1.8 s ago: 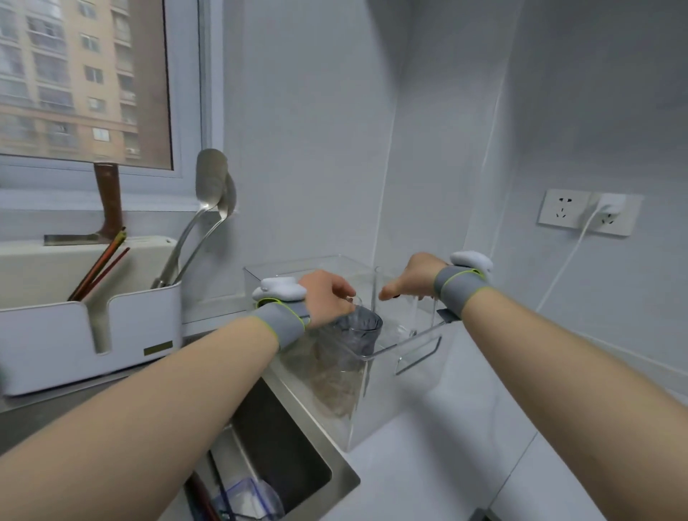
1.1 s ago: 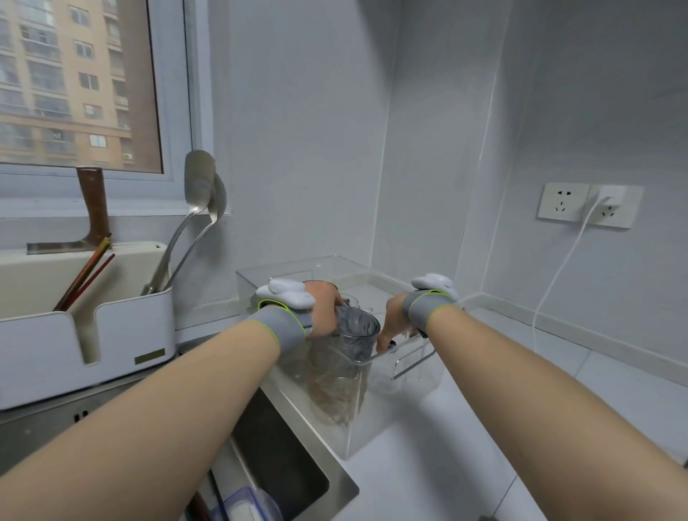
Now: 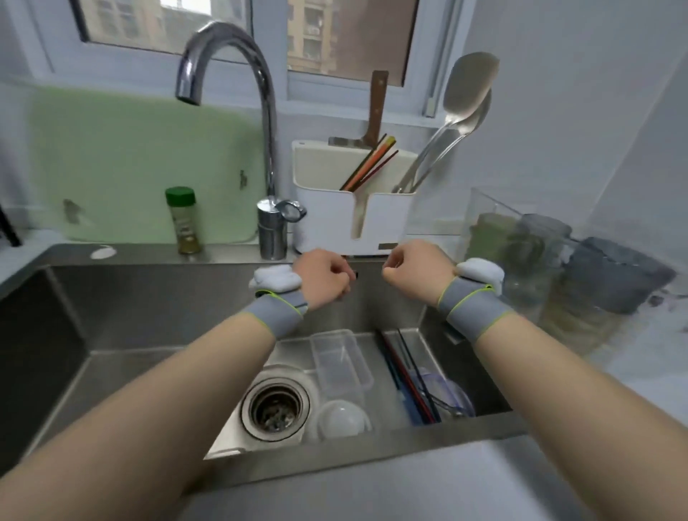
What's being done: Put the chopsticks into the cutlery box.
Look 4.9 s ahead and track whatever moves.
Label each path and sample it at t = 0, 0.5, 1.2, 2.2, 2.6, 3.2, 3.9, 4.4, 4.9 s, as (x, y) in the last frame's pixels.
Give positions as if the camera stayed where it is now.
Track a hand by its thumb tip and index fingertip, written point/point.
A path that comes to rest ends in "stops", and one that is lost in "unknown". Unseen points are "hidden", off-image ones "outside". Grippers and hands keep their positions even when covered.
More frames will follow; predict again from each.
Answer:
bunch of colored chopsticks: (409, 378) (409, 378) (409, 378) (423, 400) (411, 353) (374, 97) (342, 145) (360, 156) (341, 161)
clear rectangular food container: (341, 363) (341, 363) (349, 332) (348, 334) (336, 318) (328, 284) (327, 274) (336, 286) (346, 319)
left hand: (338, 275)/(353, 282) (337, 368)/(332, 374) (336, 335)/(336, 338) (333, 335)/(330, 338) (318, 321)/(319, 325) (309, 276)/(300, 285) (311, 264)/(301, 278) (320, 273)/(309, 286) (333, 315)/(336, 325)
right hand: (385, 267)/(381, 271) (369, 370)/(386, 381) (387, 348)/(384, 343) (381, 347)/(395, 349) (401, 313)/(404, 318) (386, 61)/(391, 64) (359, 130)/(357, 135) (380, 141)/(387, 153) (414, 308)/(417, 316)

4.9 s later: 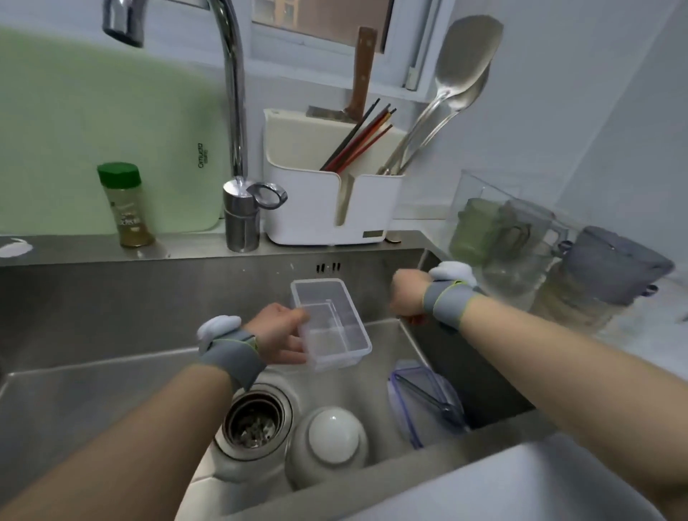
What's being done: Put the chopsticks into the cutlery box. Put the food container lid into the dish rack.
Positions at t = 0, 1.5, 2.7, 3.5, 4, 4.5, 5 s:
clear rectangular food container: (330, 322) (304, 266) (329, 342) (234, 329) (205, 315) (242, 327) (228, 323)
clear lid with purple rim: (425, 403) (425, 403) (425, 403) (287, 242) (179, 299) (235, 320) (219, 316)
left hand: (311, 316)/(315, 327) (278, 249)/(271, 266) (312, 330)/(299, 324) (212, 315)/(212, 330) (189, 300)/(217, 310) (190, 280)/(245, 306) (208, 293)/(214, 303)
right hand: (397, 302)/(403, 312) (315, 124)/(314, 131) (410, 373)/(413, 362) (324, 230)/(320, 224) (207, 358)/(210, 316) (252, 303)/(242, 303) (241, 306)/(255, 275)

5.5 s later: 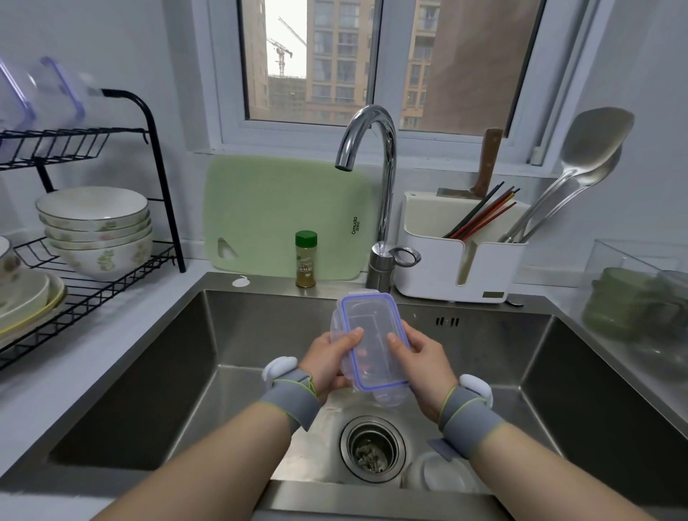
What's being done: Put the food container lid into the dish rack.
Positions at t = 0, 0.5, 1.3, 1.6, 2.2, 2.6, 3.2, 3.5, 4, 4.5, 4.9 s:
clear rectangular food container: (371, 350) (374, 346) (391, 372) (390, 359) (379, 337) (375, 335) (394, 331) (395, 352) (380, 326) (387, 330) (367, 333)
clear lid with purple rim: (374, 342) (377, 338) (392, 371) (387, 362) (379, 328) (374, 328) (396, 322) (398, 350) (383, 321) (391, 324) (368, 328)
left hand: (363, 329)/(365, 336) (365, 329)/(368, 330) (363, 328)/(357, 312) (368, 342)/(365, 327) (355, 318)/(354, 315) (352, 315)/(351, 313) (361, 330)/(368, 305) (361, 320)/(381, 327) (352, 323)/(371, 308) (355, 321)/(371, 320) (350, 318)/(352, 309)
right hand: (385, 335)/(382, 316) (394, 329)/(388, 316) (396, 356)/(391, 351) (393, 339)/(390, 314) (413, 314)/(415, 304) (412, 308)/(408, 325) (425, 302)/(401, 315) (417, 309)/(401, 323) (407, 306)/(378, 308) (410, 306)/(374, 313) (388, 309)/(364, 316)

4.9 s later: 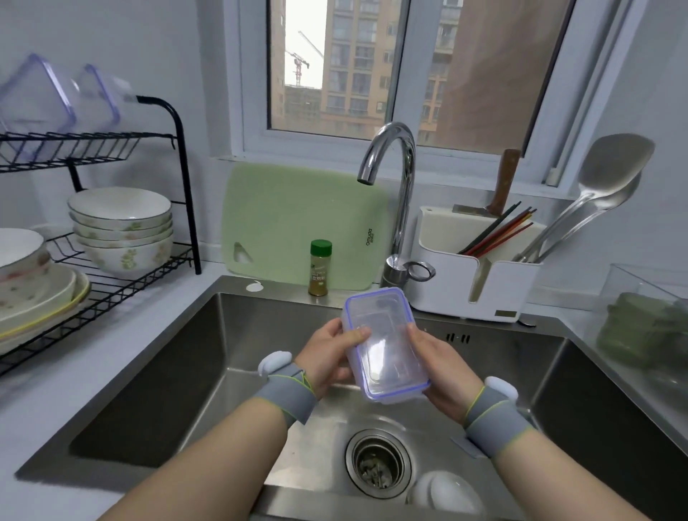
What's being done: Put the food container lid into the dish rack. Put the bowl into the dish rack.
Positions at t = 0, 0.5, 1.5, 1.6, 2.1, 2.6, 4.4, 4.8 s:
clear rectangular food container: (384, 348) (267, 142) (56, 135) (54, 135) (51, 124) (48, 113) stops
clear lid with purple rim: (386, 344) (266, 139) (48, 134) (46, 135) (41, 124) (36, 113) stops
left hand: (367, 332)/(369, 323) (188, 104)/(163, 71) outside outside (82, 98)/(104, 111) (346, 290)/(352, 290) unknown
right hand: (407, 326)/(382, 331) (259, 138)/(271, 135) outside/(51, 78) outside/(52, 75) (109, 114)/(129, 121) (373, 303)/(380, 300) unknown

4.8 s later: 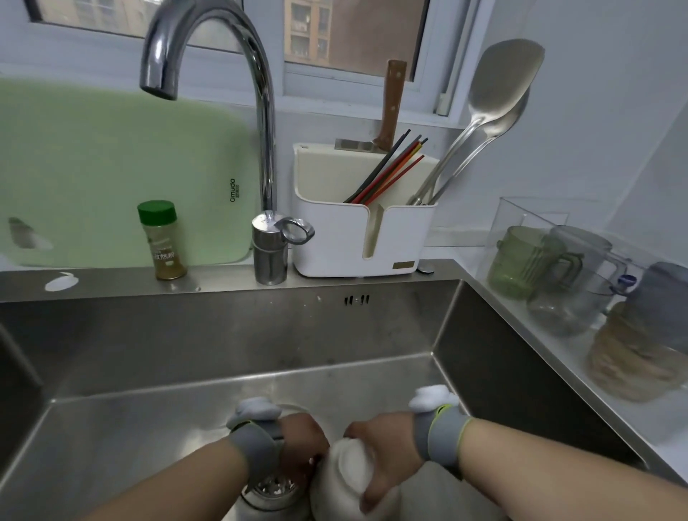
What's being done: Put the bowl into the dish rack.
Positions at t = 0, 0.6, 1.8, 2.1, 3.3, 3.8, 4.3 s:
white bowl with red rim: (353, 481) (340, 402) outside outside outside outside outside
left hand: (318, 456)/(325, 453) (337, 384)/(345, 374) outside unknown
right hand: (357, 508)/(347, 429) (356, 403)/(346, 376) (51, 297)/(40, 292) outside outside outside outside

